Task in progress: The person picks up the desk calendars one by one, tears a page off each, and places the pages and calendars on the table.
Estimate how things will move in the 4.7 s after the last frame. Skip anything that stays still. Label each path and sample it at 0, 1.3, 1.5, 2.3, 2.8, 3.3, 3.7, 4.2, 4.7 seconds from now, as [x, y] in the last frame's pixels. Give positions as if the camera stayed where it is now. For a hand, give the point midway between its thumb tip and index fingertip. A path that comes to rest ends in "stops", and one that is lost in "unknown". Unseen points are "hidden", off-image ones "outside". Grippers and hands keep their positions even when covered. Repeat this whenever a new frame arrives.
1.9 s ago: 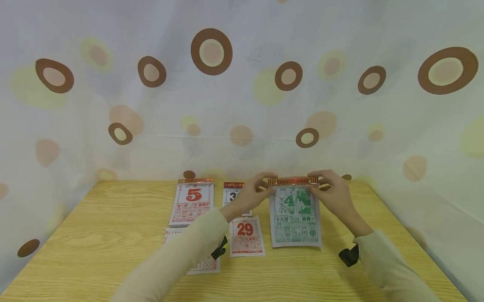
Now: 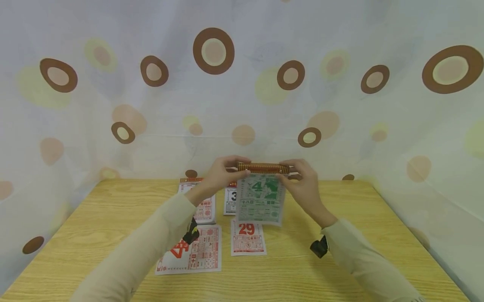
green-printed tear-off calendar: [261, 195] [250, 192] [250, 192] [248, 188] [248, 187] stops
green number 4 calendar page: [261, 199] [250, 197] [250, 196] [248, 193] [248, 191] stops
left hand: [256, 167] [248, 164] [248, 163] [243, 159] stops
right hand: [282, 169] [274, 168] [276, 166] [274, 180] [261, 198] [254, 206] [252, 207] stops

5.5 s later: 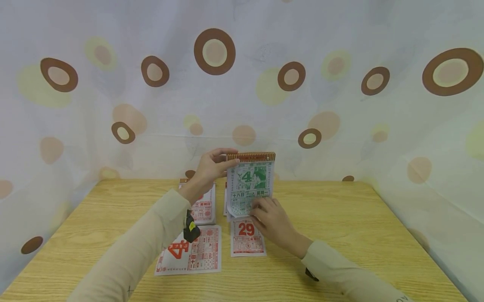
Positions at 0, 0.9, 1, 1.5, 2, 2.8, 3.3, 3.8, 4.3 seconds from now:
green number 4 calendar page: [250, 189] [249, 187] [249, 187] [255, 182] [262, 181] stops
right hand: [256, 214] [264, 201] [267, 199] [281, 188] [287, 185] stops

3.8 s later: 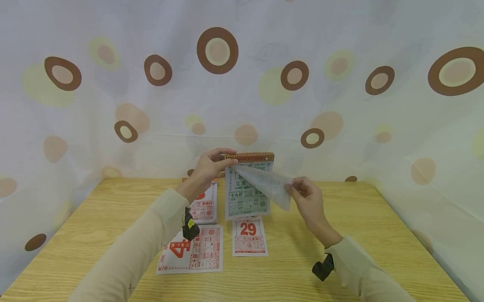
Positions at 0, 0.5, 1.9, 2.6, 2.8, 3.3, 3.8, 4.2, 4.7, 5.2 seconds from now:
green number 4 calendar page: [267, 181] [267, 182] [268, 183] [270, 182] [271, 182] [273, 182] [272, 182] [274, 181] [274, 187] [275, 187]
right hand: [291, 185] [291, 185] [293, 185] [296, 182] [297, 182] [298, 181] [297, 181] [296, 180] stops

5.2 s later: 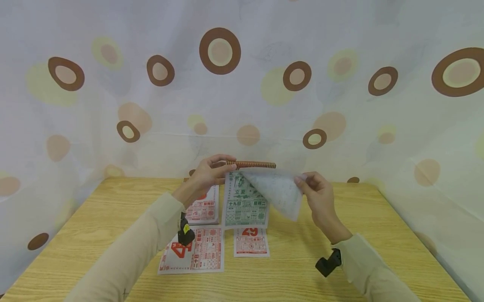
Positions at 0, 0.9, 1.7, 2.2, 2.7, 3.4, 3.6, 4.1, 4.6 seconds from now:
green-printed tear-off calendar: [247, 196] [241, 195] [242, 197] [240, 197] [239, 198] [240, 199] [239, 199] [236, 198] [244, 200]
green number 4 calendar page: [277, 188] [283, 184] [285, 182] [288, 177] [293, 175] [296, 173] [297, 173] [307, 170] [317, 176]
left hand: [241, 162] [235, 162] [237, 163] [234, 163] [233, 164] [233, 164] [232, 164] [229, 163] [236, 165]
right hand: [300, 178] [310, 175] [313, 174] [319, 172] [325, 171] [327, 169] [329, 169] [339, 169] [346, 173]

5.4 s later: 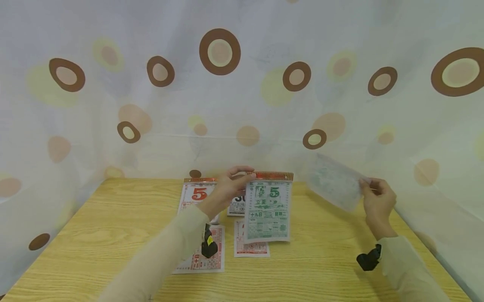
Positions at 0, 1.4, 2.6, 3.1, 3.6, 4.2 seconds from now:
green-printed tear-off calendar: [268, 207] [293, 213] [293, 219] stops
green number 4 calendar page: [336, 182] [343, 196] [330, 207] stops
left hand: [259, 172] [281, 177] [283, 188] [279, 188] [274, 189] [274, 194]
right hand: [362, 179] [360, 192] [343, 217] [337, 220] [333, 221] [331, 221]

